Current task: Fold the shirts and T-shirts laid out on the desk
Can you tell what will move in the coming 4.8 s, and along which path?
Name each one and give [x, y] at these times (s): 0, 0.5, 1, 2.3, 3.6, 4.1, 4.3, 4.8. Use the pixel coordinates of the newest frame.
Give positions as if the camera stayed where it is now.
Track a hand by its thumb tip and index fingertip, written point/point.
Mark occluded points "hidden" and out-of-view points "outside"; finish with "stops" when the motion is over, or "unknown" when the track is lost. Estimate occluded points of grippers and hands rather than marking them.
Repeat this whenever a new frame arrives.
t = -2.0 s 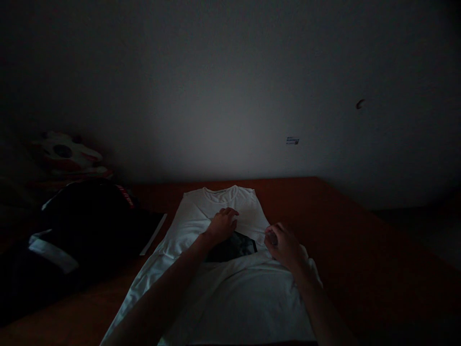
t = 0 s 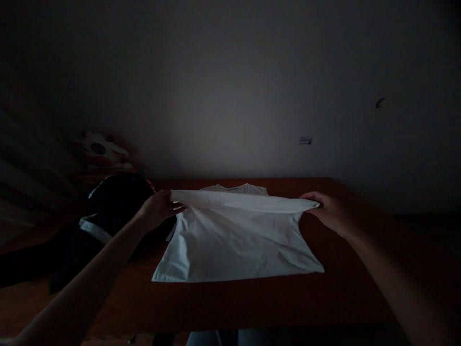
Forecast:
white T-shirt with dark print: [239, 235] [237, 240] [237, 232] [241, 259] [240, 247] stops
left hand: [174, 193]/[177, 194] [172, 241]/[173, 232] [170, 197]/[173, 195] [178, 202]/[176, 208] [212, 214]/[210, 205] [195, 230]/[198, 220] [198, 237]/[203, 225] [192, 263]/[198, 241]

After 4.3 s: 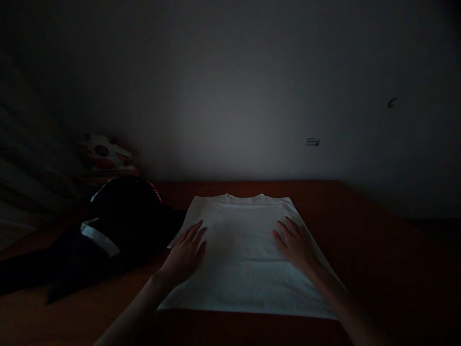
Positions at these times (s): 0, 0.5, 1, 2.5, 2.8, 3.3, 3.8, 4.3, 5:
white T-shirt with dark print: [243, 252] [246, 253] [247, 251] hidden [255, 232] [251, 232] [246, 230] [257, 228] [273, 246]
left hand: [203, 243]/[207, 230] [197, 271]/[203, 247] [225, 237]/[218, 219] unknown
right hand: [275, 233]/[275, 222] [287, 256]/[287, 241] [267, 236]/[271, 221] unknown

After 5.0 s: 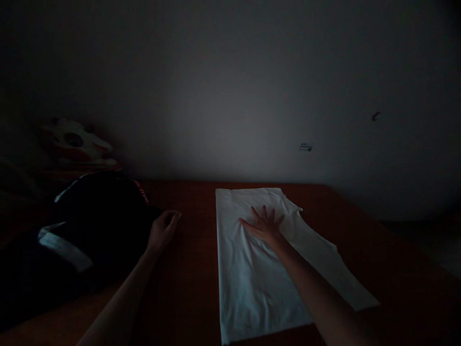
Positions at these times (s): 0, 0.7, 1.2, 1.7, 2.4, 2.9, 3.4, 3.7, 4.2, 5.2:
white T-shirt with dark print: [270, 255] [314, 239] [343, 238] [348, 233] [360, 235] [358, 239] [337, 238] [335, 246] stops
black T-shirt with red logo and white trim: [99, 219] [99, 219] [99, 219] [99, 219] [99, 219] [99, 219] [99, 219] [99, 219] [99, 219] [122, 201]
left hand: [179, 214]/[179, 216] [213, 242]/[214, 240] [214, 240]/[214, 239] [214, 240]/[214, 240] [214, 240]/[214, 239] [215, 238]/[216, 240] [212, 241]/[214, 242] [208, 236]/[209, 235] [194, 227]/[197, 220] [165, 172]/[171, 161]
right hand: [240, 220]/[255, 211] [266, 219]/[274, 208] [292, 220]/[297, 213] [300, 219]/[308, 213] [311, 227]/[315, 218] [304, 224]/[312, 216] [293, 224]/[296, 218] [262, 221]/[262, 222] [249, 226]/[250, 224] [246, 225]/[249, 218]

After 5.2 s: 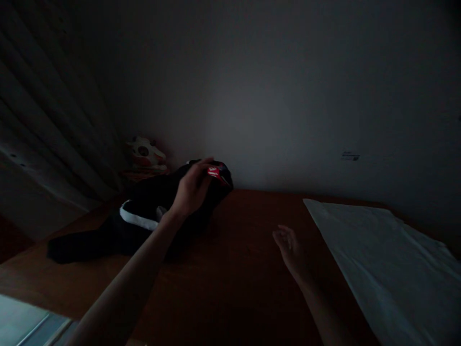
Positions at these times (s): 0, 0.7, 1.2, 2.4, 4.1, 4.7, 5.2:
black T-shirt with red logo and white trim: [180, 197] [250, 239] [248, 223] [246, 230] [254, 238] [250, 233] [246, 235]
left hand: [208, 177]/[213, 168] [233, 240]/[228, 220] [201, 207]/[205, 208] unknown
right hand: [275, 233]/[278, 227] [305, 228]/[313, 226] unknown

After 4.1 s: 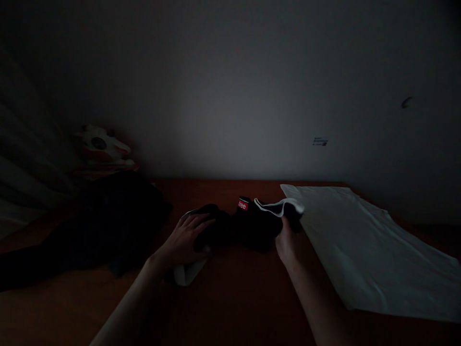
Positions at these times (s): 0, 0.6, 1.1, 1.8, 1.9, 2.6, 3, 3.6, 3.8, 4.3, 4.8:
black T-shirt with red logo and white trim: [234, 229] [230, 224] [226, 227] [228, 228] [225, 226] [225, 235] [226, 242] [219, 242] [222, 243] [229, 240] [230, 255]
left hand: [208, 251]/[216, 221] [188, 218]/[191, 213] [181, 213]/[181, 204] [192, 209]/[195, 211] [181, 205]/[183, 210] [192, 226]/[199, 216] unknown

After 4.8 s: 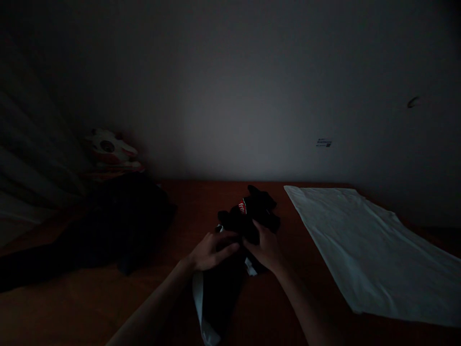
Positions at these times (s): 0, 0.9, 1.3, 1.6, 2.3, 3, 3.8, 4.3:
black T-shirt with red logo and white trim: [234, 255] [251, 268] [247, 254] [250, 259] [249, 266] [244, 270] [250, 269] [250, 273]
left hand: [235, 243]/[238, 239] [227, 227]/[224, 225] [187, 205]/[181, 202] [200, 218]/[198, 221] [213, 220]/[216, 226] [180, 220]/[173, 224] [217, 205]/[214, 203] [180, 234]/[182, 232]
right hand: [247, 239]/[249, 220] [259, 235]/[251, 222] [290, 219]/[288, 206] [280, 216]/[276, 228] [272, 222]/[271, 215] [288, 235]/[287, 222] [284, 226]/[278, 222] [306, 231]/[300, 226]

